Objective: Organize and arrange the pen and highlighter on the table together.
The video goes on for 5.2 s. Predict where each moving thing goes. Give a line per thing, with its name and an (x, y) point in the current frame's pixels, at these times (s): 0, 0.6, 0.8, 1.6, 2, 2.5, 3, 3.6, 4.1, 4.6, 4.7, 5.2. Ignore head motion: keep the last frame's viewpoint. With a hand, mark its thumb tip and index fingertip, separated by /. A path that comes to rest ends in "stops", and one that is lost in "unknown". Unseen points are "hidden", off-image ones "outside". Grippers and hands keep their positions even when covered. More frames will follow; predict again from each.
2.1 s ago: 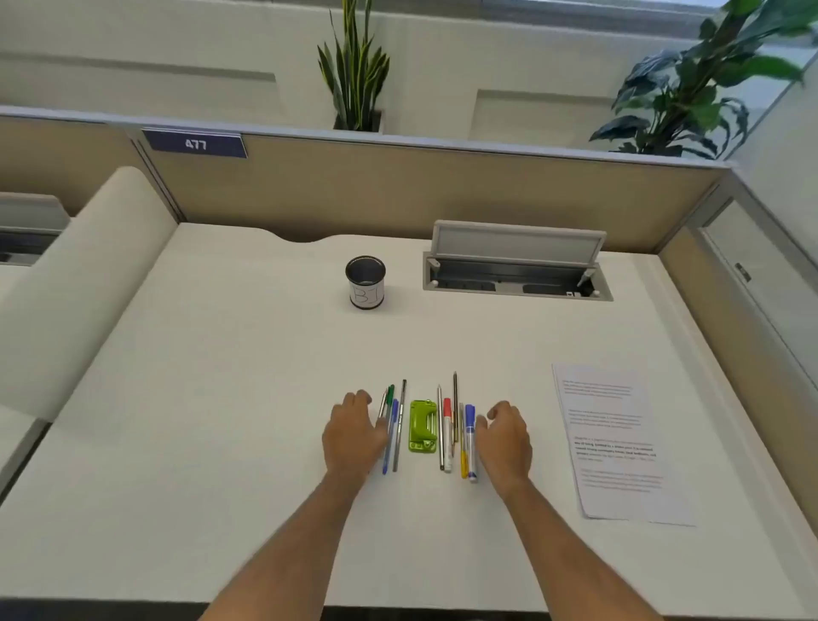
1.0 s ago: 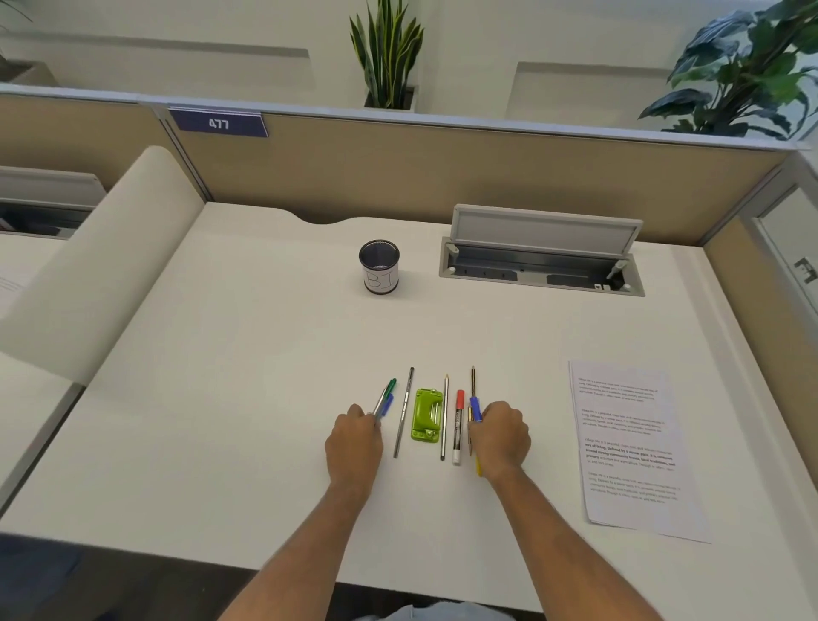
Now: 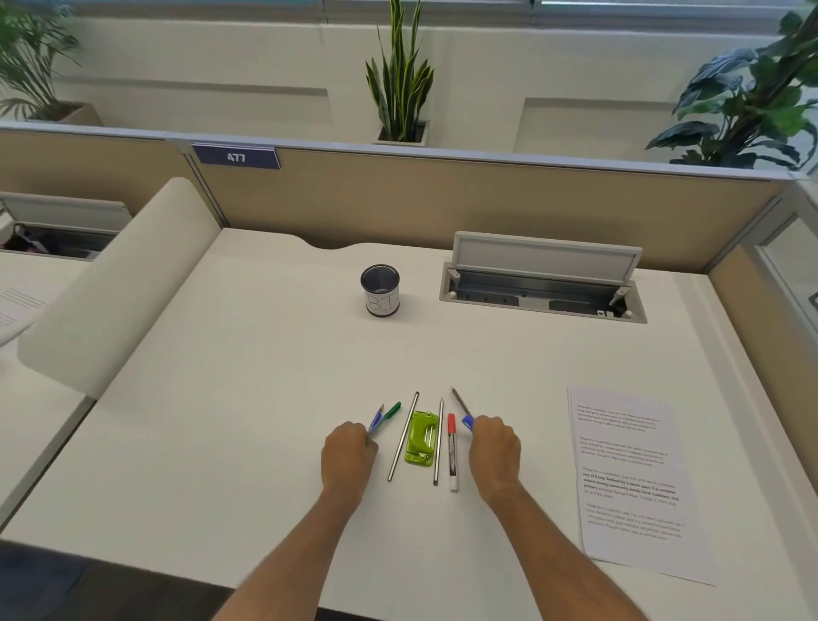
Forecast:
green and blue pens: (377, 423) (244, 428) (202, 422) (195, 422) stops
blue marker, yellow pen and pencil: (469, 421) (325, 450) (250, 437) (211, 430) stops
silver striped pencil: (403, 437) (403, 437) (403, 437) (403, 437) (403, 437) (403, 437) (403, 437) (403, 425) (389, 428) (297, 427) (268, 427) (178, 421)
red-capped marker and pencil: (446, 448) (446, 448) (446, 448) (446, 448) (446, 448) (446, 448) (446, 448) (445, 441) (459, 448) (327, 459) (299, 458) (215, 437)
left hand: (360, 439)/(361, 446) (242, 432)/(242, 433) (197, 423)/(201, 424) (194, 413)/(189, 418) (185, 423)/(183, 425) (191, 469)/(181, 475) (330, 471)/(329, 476) (394, 443)/(392, 444) (376, 446)/(377, 450) (284, 442)/(286, 445) (254, 440)/(256, 442) (163, 431)/(165, 433)
right hand: (486, 433)/(478, 429) (316, 444)/(317, 448) (238, 430)/(241, 434) (196, 412)/(200, 418) (198, 420)/(216, 421) (257, 459)/(256, 466) (442, 463)/(439, 459) (450, 453)/(454, 450) (452, 456)/(461, 461) (317, 465)/(325, 473) (286, 462)/(299, 470) (204, 438)/(206, 440)

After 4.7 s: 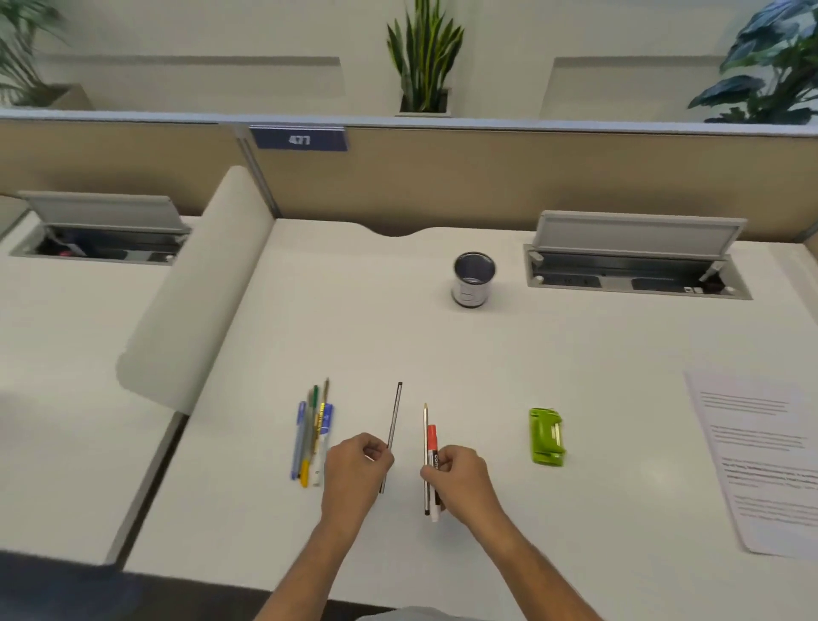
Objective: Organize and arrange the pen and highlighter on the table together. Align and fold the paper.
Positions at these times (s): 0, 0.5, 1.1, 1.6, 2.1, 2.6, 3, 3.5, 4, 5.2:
silver striped pencil: (391, 437) (284, 434) (288, 434) (295, 421) stops
red-capped marker and pencil: (431, 467) (332, 450) (316, 440) stops
green hole punch: (547, 437) (547, 437) (547, 437) (547, 437) (547, 437) (552, 435) (579, 435) (665, 436) stops
printed white paper: (764, 461) (764, 461) (764, 461) (764, 461) (764, 461) (764, 461) (764, 461) (764, 461) (749, 467) (793, 436)
left hand: (385, 453)/(388, 454) (277, 447)/(279, 449) (287, 444)/(282, 449) (295, 452)/(290, 456) (385, 452)/(375, 457) (552, 465)/(533, 405) (571, 469)/(559, 390) (598, 461)/(576, 388) (629, 462)/(621, 424) (770, 428)/(768, 423)
right hand: (426, 475)/(438, 481) (323, 452)/(331, 455) (302, 444)/(315, 443) (337, 456)/(348, 464) (520, 473)/(525, 477) (561, 463)/(570, 448) (647, 498)/(653, 488) (786, 504)/(804, 493) (759, 497)/outside outside

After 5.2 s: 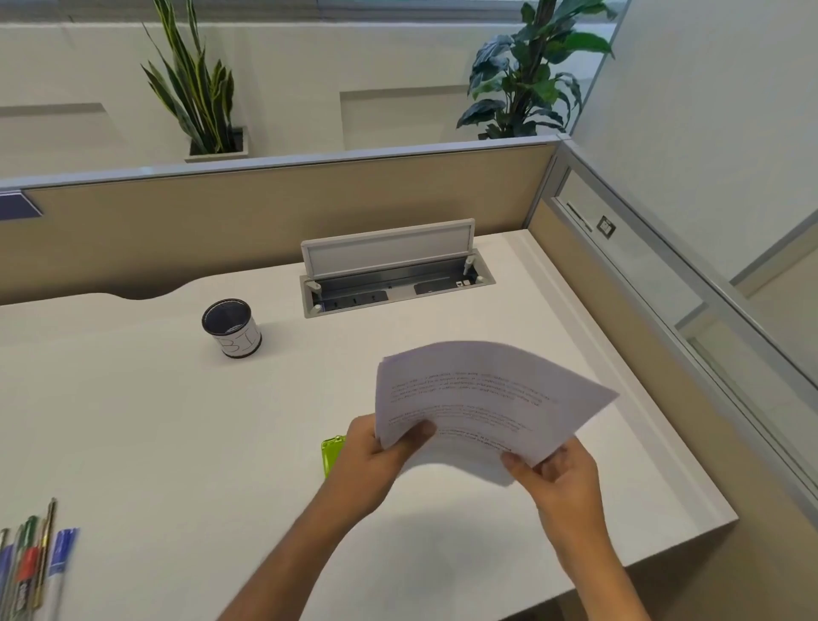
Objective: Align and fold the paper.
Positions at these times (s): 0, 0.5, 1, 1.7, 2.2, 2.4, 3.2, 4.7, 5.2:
printed white paper: (479, 407) (495, 457) (470, 467) (478, 482) (519, 523) (485, 495) (477, 471) (459, 451) (501, 456)
left hand: (424, 418)/(432, 411) (425, 458)/(434, 455) (426, 476)/(430, 459) (432, 488)/(430, 480) (425, 506)/(450, 499) (408, 472)/(417, 459) (405, 465)/(402, 466) (432, 464)/(435, 452) (425, 440)/(451, 440)
right hand: (502, 454)/(523, 417) (497, 467)/(500, 453) (487, 481)/(490, 468) (485, 505)/(492, 491) (544, 510)/(530, 470) (542, 500)/(539, 493) (519, 496)/(524, 483) (486, 469)/(491, 457) (561, 458)/(571, 408)

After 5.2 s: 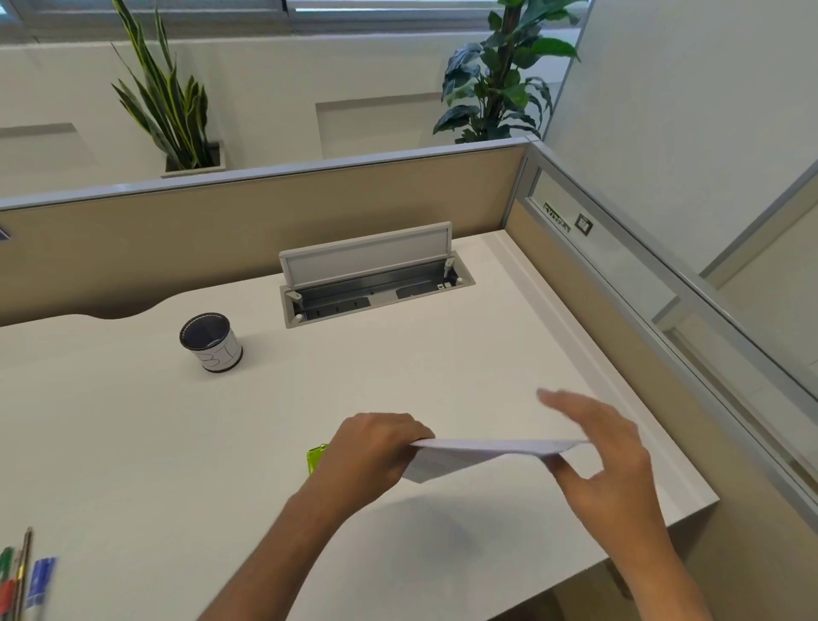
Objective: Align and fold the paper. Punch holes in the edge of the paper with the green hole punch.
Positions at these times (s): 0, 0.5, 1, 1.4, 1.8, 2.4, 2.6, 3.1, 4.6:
green hole punch: (316, 458) (316, 458) (316, 458) (316, 458) (316, 458) (316, 458) (290, 474) (281, 474) (284, 466)
printed white paper: (483, 453) (495, 447) (484, 471) (475, 461) (433, 456) (419, 455) (408, 457) (393, 456) (381, 449)
left hand: (406, 442)/(431, 440) (396, 428)/(391, 418) (406, 461)/(409, 452) (444, 424)/(440, 426) (364, 397)/(353, 373) (319, 472)/(300, 452) (318, 472)/(301, 458) (320, 471)/(303, 461) (319, 474)/(306, 463)
right hand: (537, 449)/(543, 400) (562, 459)/(570, 437) (545, 494)/(542, 485) (531, 452)/(515, 445) (485, 437)/(472, 431) (468, 448)/(459, 440) (456, 444)/(447, 436) (437, 442)/(428, 435) (427, 433)/(420, 426)

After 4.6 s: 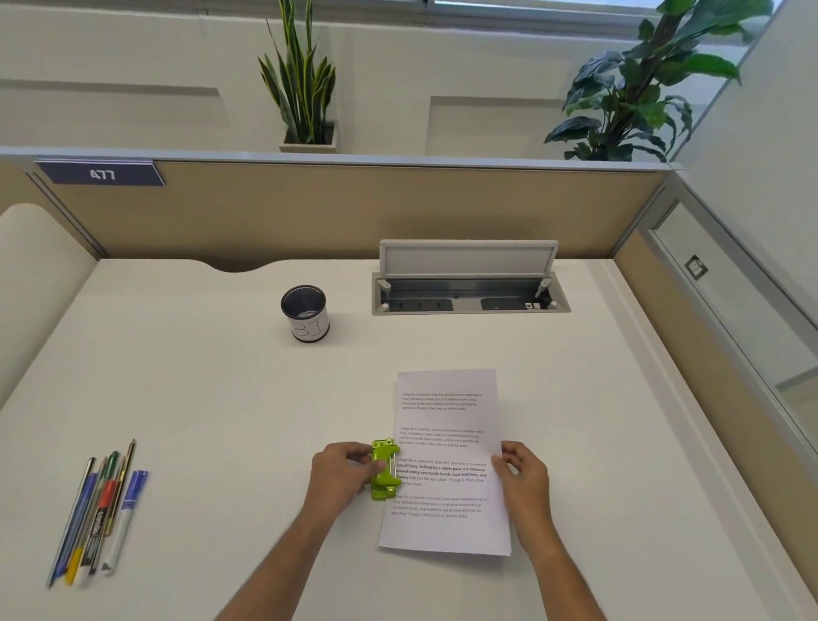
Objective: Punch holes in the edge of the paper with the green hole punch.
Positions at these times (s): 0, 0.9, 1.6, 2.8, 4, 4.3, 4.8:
printed white paper: (446, 461) (445, 472) (451, 487) (442, 480) (441, 471) stops
left hand: (382, 468)/(370, 453) (382, 467)/(376, 453) (381, 467)/(376, 457) (383, 468)/(374, 458) (383, 471)/(370, 458) (387, 464)/(369, 460) (385, 469)/(353, 470)
right hand: (497, 459)/(491, 450) (499, 466)/(491, 456) (503, 482)/(495, 471) (490, 473)/(487, 462) (487, 464)/(485, 454) stops

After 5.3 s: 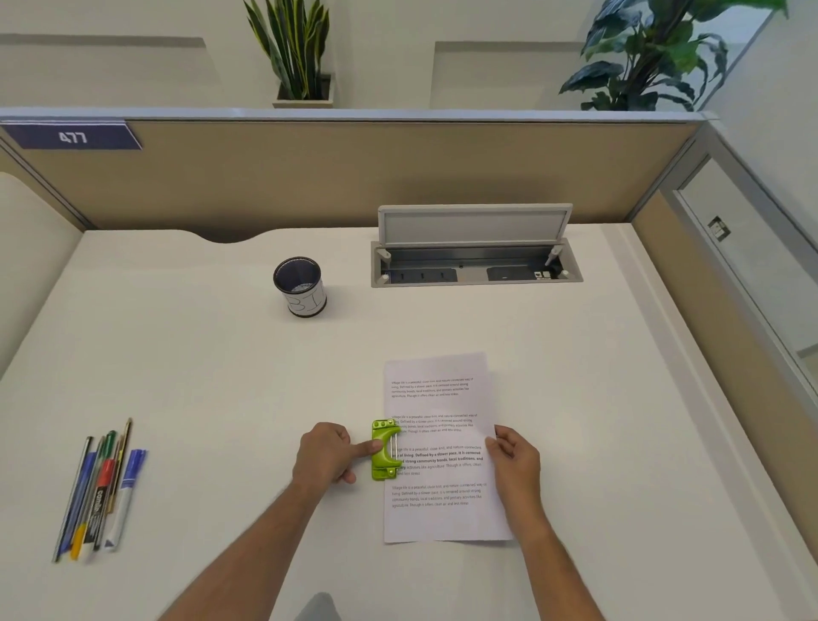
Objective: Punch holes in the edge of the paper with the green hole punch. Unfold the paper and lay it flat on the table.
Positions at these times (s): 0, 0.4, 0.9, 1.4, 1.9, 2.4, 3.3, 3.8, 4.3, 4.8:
printed white paper: (442, 448) (441, 450) (493, 457) (482, 467) (514, 425) (585, 436) (635, 451) (625, 458) stops
left hand: (385, 446)/(339, 450) (385, 447)/(350, 450) (378, 447)/(367, 453) (418, 451)/(426, 441) (479, 427)/(468, 451) (548, 429)/(541, 427) (584, 443)/(570, 442) (569, 450)/(560, 455) (526, 450)/(527, 451) (392, 488)/(373, 425)
right hand: (491, 443)/(487, 430) (491, 446)/(489, 433) (548, 462)/(549, 450) (552, 508)/(563, 486) (550, 458)/(557, 444) (635, 447)/(641, 435) (690, 451)/(696, 445) (675, 458)/(681, 455) (672, 459)/(679, 448) (446, 492)/(445, 434)

